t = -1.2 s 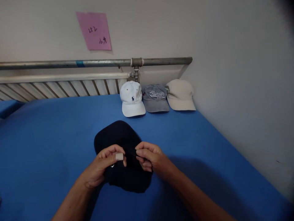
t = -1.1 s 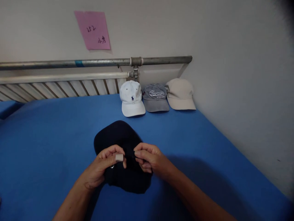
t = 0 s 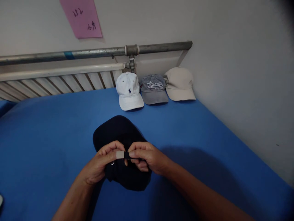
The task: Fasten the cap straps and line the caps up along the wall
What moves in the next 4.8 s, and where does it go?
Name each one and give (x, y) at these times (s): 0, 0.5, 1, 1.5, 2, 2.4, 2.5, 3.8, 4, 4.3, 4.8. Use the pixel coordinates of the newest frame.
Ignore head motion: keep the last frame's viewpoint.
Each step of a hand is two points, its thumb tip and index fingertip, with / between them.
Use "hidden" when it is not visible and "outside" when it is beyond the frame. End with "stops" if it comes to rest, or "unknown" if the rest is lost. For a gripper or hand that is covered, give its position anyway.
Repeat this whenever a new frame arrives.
left hand: (122, 150)/(123, 153) (123, 151)/(123, 153) (124, 156)/(122, 159) (126, 162)/(123, 162) (127, 164)/(123, 167) (129, 165)/(125, 169) (130, 165)/(126, 169) (125, 163)/(123, 171) (117, 177)/(120, 172) (117, 173)/(117, 173) (118, 170)/(119, 171)
right hand: (130, 154)/(132, 156) (131, 154)/(130, 151) (134, 157)/(131, 149) (134, 159)/(130, 151) (137, 163)/(131, 156) (136, 165)/(131, 161) (135, 165)/(131, 161) (128, 166)/(131, 166) (130, 160)/(133, 161) (127, 165)/(121, 156) (124, 167)/(121, 167)

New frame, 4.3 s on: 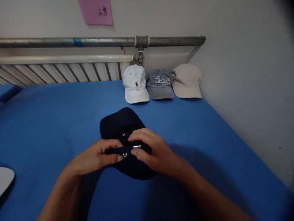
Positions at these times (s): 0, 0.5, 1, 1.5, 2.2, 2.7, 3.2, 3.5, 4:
left hand: (123, 157)/(123, 158) (124, 155)/(124, 156) (123, 149)/(126, 153) (124, 147)/(125, 154) (128, 141)/(130, 137) (130, 150)/(130, 138) (131, 149)/(130, 136) (131, 147)/(130, 135) (130, 144)/(129, 138)
right hand: (133, 151)/(128, 142) (130, 153)/(128, 153) (132, 151)/(134, 154) (133, 155)/(134, 157) (136, 150)/(137, 154) (137, 149)/(136, 152) (135, 147)/(137, 149) stops

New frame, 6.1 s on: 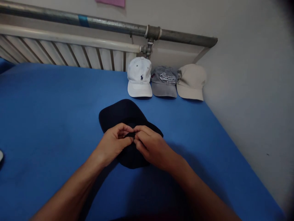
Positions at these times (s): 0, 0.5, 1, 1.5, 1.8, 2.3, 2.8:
left hand: (136, 137)/(134, 131) (134, 138)/(132, 132) (134, 141)/(134, 133) (133, 144)/(136, 136) (134, 146)/(137, 140) (133, 144)/(134, 145) (139, 154)/(133, 155)
right hand: (137, 139)/(135, 145) (140, 138)/(137, 133) (141, 136)/(138, 132) (145, 144)/(136, 136) (143, 146)/(137, 144) (143, 147)/(141, 147) (142, 150)/(142, 151)

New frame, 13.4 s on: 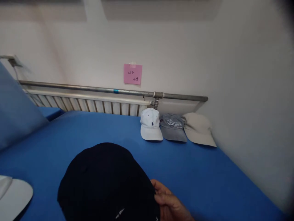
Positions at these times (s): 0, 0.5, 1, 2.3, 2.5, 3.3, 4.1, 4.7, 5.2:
dark navy baseball cap: (107, 186) (125, 142) (129, 121) stops
white CK baseball cap: (10, 198) (10, 198) (10, 198) (10, 198) (10, 198) (10, 198) (10, 198) outside outside
right hand: (154, 197)/(148, 185) (146, 150)/(146, 146) (137, 127)/(136, 127) (130, 137)/(129, 131) (130, 137)/(128, 131) (132, 139)/(128, 132) (140, 170)/(137, 170) (142, 179)/(139, 181) (165, 183)/(157, 176)

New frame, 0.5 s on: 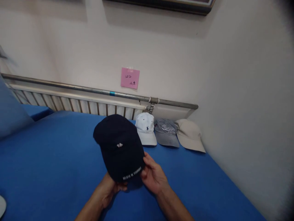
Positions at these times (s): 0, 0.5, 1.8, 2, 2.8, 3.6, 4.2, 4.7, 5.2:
dark navy baseball cap: (119, 147) (124, 125) stops
white CK baseball cap: (2, 206) (2, 206) (2, 206) (2, 206) (2, 206) (2, 206) hidden outside outside
left hand: (124, 168)/(126, 170) (133, 171)/(130, 175) (130, 175)/(131, 177) (131, 174)/(131, 176) (131, 175)/(131, 177) (58, 200)/(54, 196) outside outside/(96, 220) (116, 161)/(112, 150)
right hand: (141, 157)/(141, 151) (132, 131)/(130, 131) (125, 141)/(123, 135) (124, 141)/(123, 135) (126, 143)/(123, 136) (134, 176)/(131, 177) (136, 187)/(132, 190) (160, 191)/(152, 184) (163, 198)/(155, 176)

